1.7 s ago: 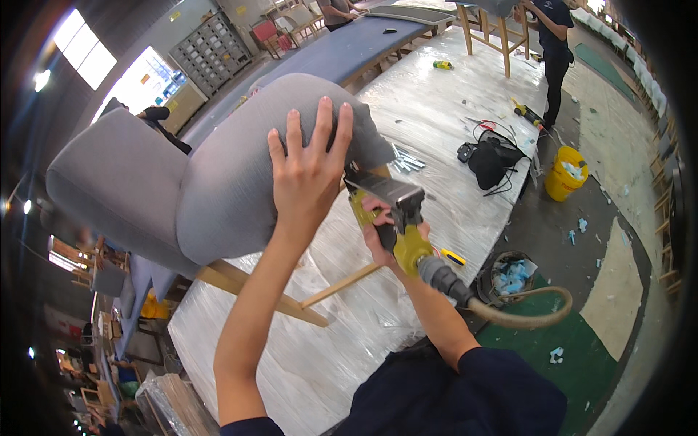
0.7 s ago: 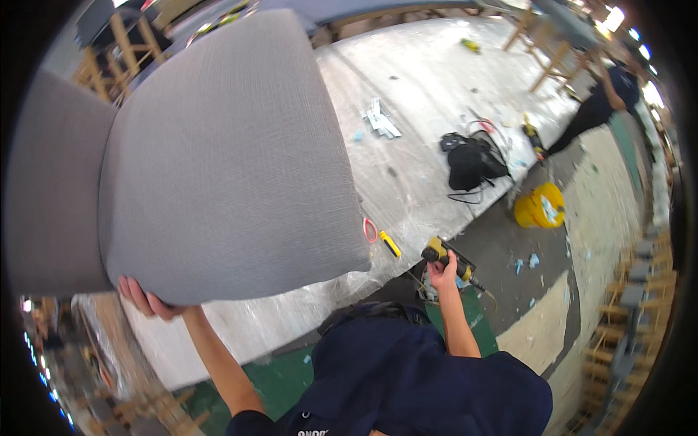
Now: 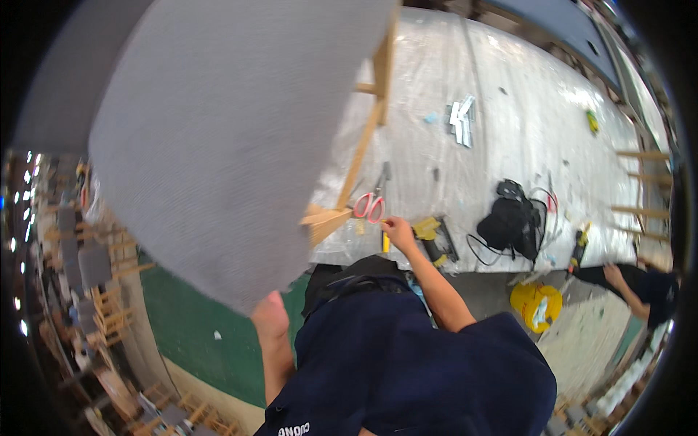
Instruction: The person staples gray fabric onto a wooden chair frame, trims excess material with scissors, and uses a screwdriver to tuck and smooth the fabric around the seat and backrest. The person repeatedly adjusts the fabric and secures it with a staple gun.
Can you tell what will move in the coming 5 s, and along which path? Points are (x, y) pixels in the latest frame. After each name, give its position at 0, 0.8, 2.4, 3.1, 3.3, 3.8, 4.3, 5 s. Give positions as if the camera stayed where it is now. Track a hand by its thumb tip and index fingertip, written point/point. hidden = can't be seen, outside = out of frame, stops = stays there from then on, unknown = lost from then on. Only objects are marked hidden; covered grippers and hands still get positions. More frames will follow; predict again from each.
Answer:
gray upholstered wooden chair: (207, 142) (261, 53) (217, 113) stops
red and white scissors: (373, 199) (376, 199) (310, 372) (269, 362) (269, 372) (187, 413) outside (425, 369)
small gray fabric scrap: hidden hidden (302, 273) (303, 273) (300, 273) (292, 273) (316, 286) (339, 304)
left hand: (248, 274)/(236, 259) (223, 253)/(244, 242) (302, 296)/(310, 301) (307, 300)/(317, 300) (307, 293)/(313, 296) (294, 293)/(300, 296) (323, 301)/(323, 304) (358, 336)/(372, 333)
right hand: (383, 224)/(384, 224) (363, 204)/(371, 203) (360, 367)/(412, 341) (336, 341)/(395, 334) (351, 339)/(398, 335) (322, 335)/(377, 327) (342, 338)/(378, 323) (410, 337)/(415, 344)

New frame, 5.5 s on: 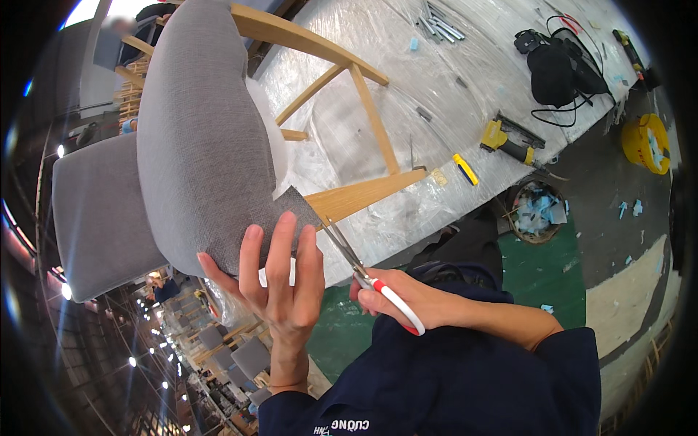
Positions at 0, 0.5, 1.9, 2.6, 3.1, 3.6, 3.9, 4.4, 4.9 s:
gray upholstered wooden chair: (213, 158) (211, 162) (211, 150) (224, 206) (252, 201) (245, 185) (255, 176) (258, 170) (268, 187)
red and white scissors: (369, 281) (352, 278) (529, 190) (465, 122) (464, 136) stops
thin metal tucking screwdriver: (411, 150) (411, 150) (411, 150) (411, 150) (408, 149) (406, 148) (371, 175) (278, 299) (277, 287)
left hand: (308, 238)/(312, 236) (300, 245)/(314, 239) (318, 197)/(219, 280) (299, 289)/(244, 322) (296, 295)/(268, 302) (296, 278)/(276, 280) (306, 269)/(283, 265) (288, 274)/(247, 287) (293, 275)/(254, 284)
right hand: (357, 294)/(367, 301) (339, 294)/(362, 300) (527, 173)/(512, 180) (460, 149)/(460, 136) (419, 162)/(417, 154) (417, 148)/(417, 139) (399, 157)/(400, 164) (307, 251)/(324, 233) (305, 256)/(321, 240)

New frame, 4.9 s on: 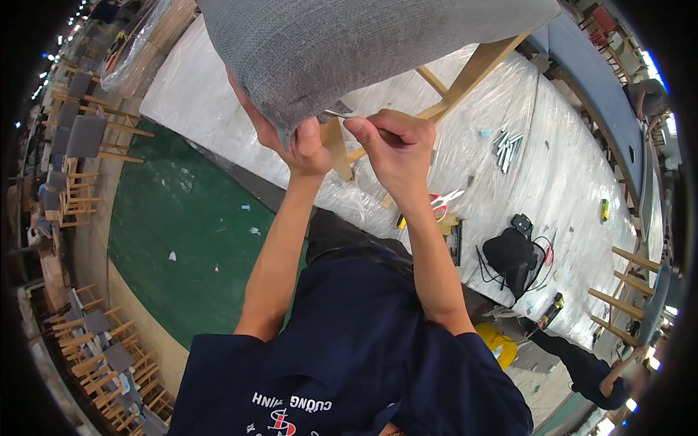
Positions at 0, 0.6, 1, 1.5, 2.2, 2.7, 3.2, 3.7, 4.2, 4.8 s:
gray upholstered wooden chair: (349, 44) (327, 52) (312, 53) (313, 56) (323, 50) (320, 51) (321, 47) (295, 57) (285, 59) (287, 51)
thin metal tucking screwdriver: (345, 118) (357, 113) (344, 112) (345, 119) (345, 129) (335, 123) (338, 125) (341, 128) (325, 127) (318, 123)
left hand: (308, 118)/(242, 72) (292, 112)/(312, 89) (289, 112)/(313, 91) (332, 139)/(315, 112) (237, 101)/(243, 69) (246, 110)/(291, 71) (348, 108)/(308, 84) (216, 147)/(303, 78) (206, 146)/(311, 85) (213, 142)/(297, 64)
right hand: (343, 123)/(361, 131) (353, 118)/(374, 127) (341, 121)/(367, 130) (325, 96)/(340, 112) (343, 136)/(373, 142) (328, 132)/(353, 141) (316, 120)/(349, 124) (330, 138)/(365, 140) (321, 139)/(355, 142) (314, 127)/(340, 136)

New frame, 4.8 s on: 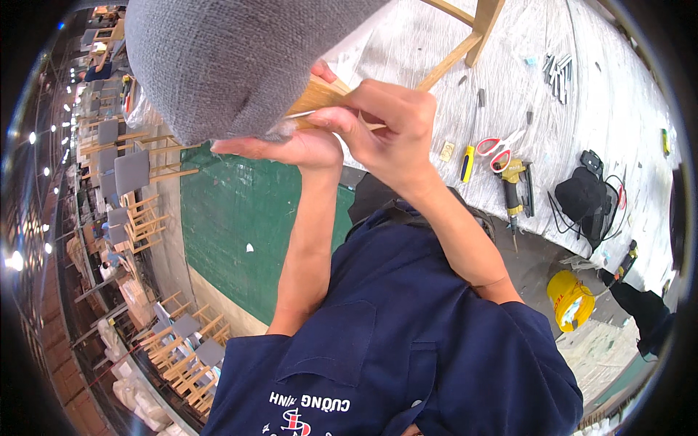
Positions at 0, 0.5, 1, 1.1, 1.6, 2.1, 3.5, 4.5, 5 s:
gray upholstered wooden chair: (245, 49) (255, 39) (252, 36) (253, 39) (267, 12) outside outside outside outside
thin metal tucking screwdriver: (309, 113) (327, 113) (321, 103) (314, 101) (377, 96) (443, 211) (383, 144) (384, 118) (365, 90)
left hand: (209, 173)/(267, 55) (245, 150)/(252, 65) (254, 130)/(298, 57) (255, 125)/(304, 62) (302, 130)/(318, 65) (381, 147)/(408, 42) (380, 101)/(431, 71) (346, 60)/(424, 40) (341, 58)/(424, 53)
right hand: (311, 117)/(348, 115) (311, 124)/(360, 110) (319, 112)/(351, 108) (310, 109)/(336, 103) (375, 101)/(387, 113) (433, 207)/(423, 201) (370, 152)/(374, 187) (375, 131)/(388, 168) (353, 98)/(386, 108)

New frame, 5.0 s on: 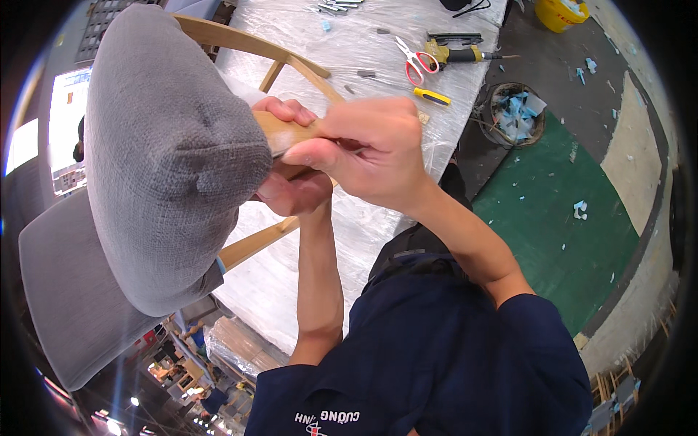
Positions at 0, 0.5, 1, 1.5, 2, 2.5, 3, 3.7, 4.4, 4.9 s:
gray upholstered wooden chair: (169, 174) (170, 187) (180, 223) (177, 211) (170, 198) (183, 122) (196, 76) (202, 80) (210, 102) (210, 119)
thin metal tucking screwdriver: (284, 155) (298, 151) (315, 151) (303, 158) (291, 167) (281, 194) (246, 231) (252, 228) (244, 226) (256, 220)
left hand: (257, 172)/(277, 107) (259, 175)/(275, 107) (250, 187)/(275, 99) (284, 153)/(291, 107) (305, 152)/(307, 109) (238, 220)/(211, 147) (234, 223)/(225, 157) (227, 209)/(246, 151) (235, 177)/(196, 122) (187, 228)/(232, 134)
right hand: (283, 164)/(311, 142) (310, 156)/(342, 142) (323, 168)/(369, 149) (308, 170)/(347, 156) (292, 184)/(323, 147) (297, 202)/(317, 249) (264, 223)/(281, 280) (256, 224)/(278, 257) (264, 209)/(282, 266) (269, 218)/(301, 257)

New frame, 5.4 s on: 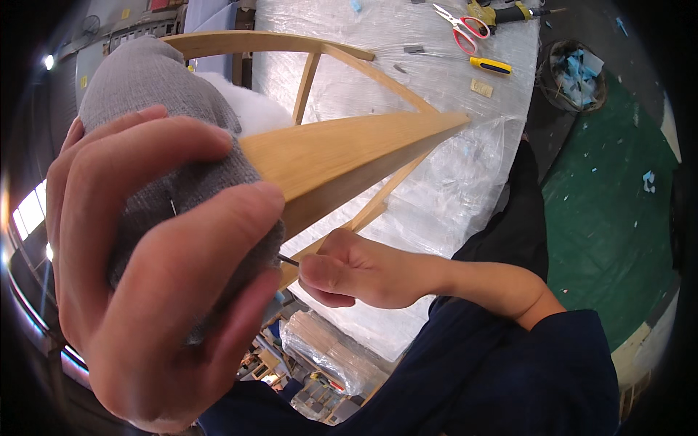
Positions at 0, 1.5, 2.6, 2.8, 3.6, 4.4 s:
gray upholstered wooden chair: (185, 169) (151, 195) (159, 194) (158, 189) (138, 205) (211, 340)
thin metal tucking screwdriver: (292, 263) (353, 166) (315, 157) (338, 160) hidden (423, 78)
left hand: (191, 292)/(221, 197) (285, 238)/(95, 212) (307, 200)/(94, 222) (285, 189)/(85, 222) (249, 145)/(116, 261) (339, 343)/(285, 415)
right hand: (302, 267)/(349, 301) (361, 178)/(363, 123) (334, 192)/(334, 115) (354, 180)/(346, 106) (319, 179)/(332, 129) (432, 76)/(452, 82)

